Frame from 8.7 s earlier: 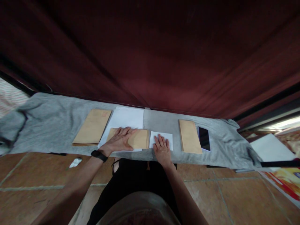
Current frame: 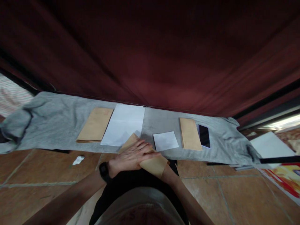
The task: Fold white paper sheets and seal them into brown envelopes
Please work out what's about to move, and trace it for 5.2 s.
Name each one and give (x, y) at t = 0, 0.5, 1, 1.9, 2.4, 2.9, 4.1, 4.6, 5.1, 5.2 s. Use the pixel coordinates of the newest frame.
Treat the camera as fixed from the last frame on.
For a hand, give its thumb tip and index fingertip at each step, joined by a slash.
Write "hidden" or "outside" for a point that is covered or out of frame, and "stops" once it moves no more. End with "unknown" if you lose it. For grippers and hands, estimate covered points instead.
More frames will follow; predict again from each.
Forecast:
brown envelope: (144, 156) (132, 139) (131, 138) (129, 138) (130, 139) (137, 139) (156, 133) stops
folded white paper: (165, 141) (166, 141) (164, 141) (162, 139) (159, 142) (160, 140) (174, 139) hidden hidden hidden
left hand: (142, 163)/(159, 155) (134, 149)/(142, 132) (133, 148)/(139, 130) (134, 149)/(139, 130) (134, 150)/(140, 131) (141, 152)/(147, 132) (157, 143)/(157, 145) (160, 141)/(158, 141) stops

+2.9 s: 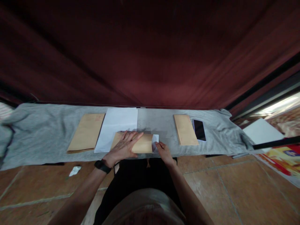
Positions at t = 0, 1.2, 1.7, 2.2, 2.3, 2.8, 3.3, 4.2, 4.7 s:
brown envelope: (132, 142) (151, 133) (153, 132) stops
folded white paper: (155, 140) (169, 137) hidden hidden hidden hidden hidden hidden hidden
left hand: (138, 155)/(142, 134) (152, 144)/(153, 145) (156, 141)/(154, 141) (156, 142)/(155, 141) (156, 142)/(155, 141) (156, 142)/(155, 141) (154, 142)/(154, 141) (150, 139)/(149, 139) (155, 126)/(157, 119)
right hand: (156, 143)/(154, 147) (165, 140)/(163, 143) (162, 141)/(162, 143) (162, 142)/(161, 143) (162, 142)/(161, 143) (162, 142)/(161, 143) (163, 143)/(162, 146) (162, 146)/(160, 138) (162, 145)/(159, 139)

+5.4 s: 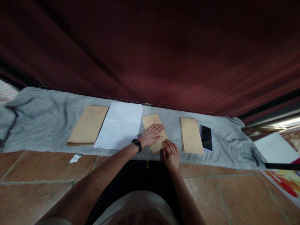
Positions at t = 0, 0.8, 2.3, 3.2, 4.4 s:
left hand: (162, 137)/(164, 129) (164, 154)/(167, 143) (161, 156)/(164, 150) (157, 155)/(160, 150) (168, 129)/(168, 120)
right hand: (164, 150)/(163, 142) (166, 151)/(164, 145) (171, 144)/(170, 145) (166, 154)/(162, 149) (163, 152)/(162, 149)

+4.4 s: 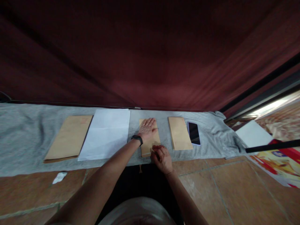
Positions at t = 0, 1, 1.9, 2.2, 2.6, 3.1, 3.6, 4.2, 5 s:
left hand: (157, 130)/(156, 121) (146, 154)/(151, 150) (146, 162)/(150, 152) (145, 163)/(149, 153) (154, 149)/(157, 141) (155, 132)/(156, 125) (156, 150)/(160, 143) (154, 141)/(156, 134) (156, 144)/(161, 138)
right hand: (154, 154)/(152, 151) (156, 153)/(153, 151) (155, 160)/(154, 150) (159, 160)/(158, 150) (160, 160)/(158, 151) stops

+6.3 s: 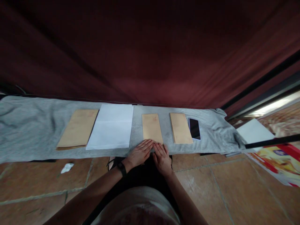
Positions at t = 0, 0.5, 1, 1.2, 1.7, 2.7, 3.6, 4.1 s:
left hand: (150, 152)/(155, 145) (148, 153)/(151, 146) (145, 154)/(149, 146) (145, 154)/(149, 146) (147, 146)/(147, 138) (151, 143)/(148, 134) (153, 125)/(153, 118) (159, 124)/(162, 118)

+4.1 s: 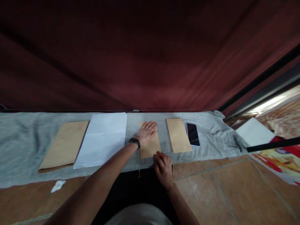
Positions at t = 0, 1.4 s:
left hand: (155, 132)/(158, 125) (158, 163)/(161, 151)

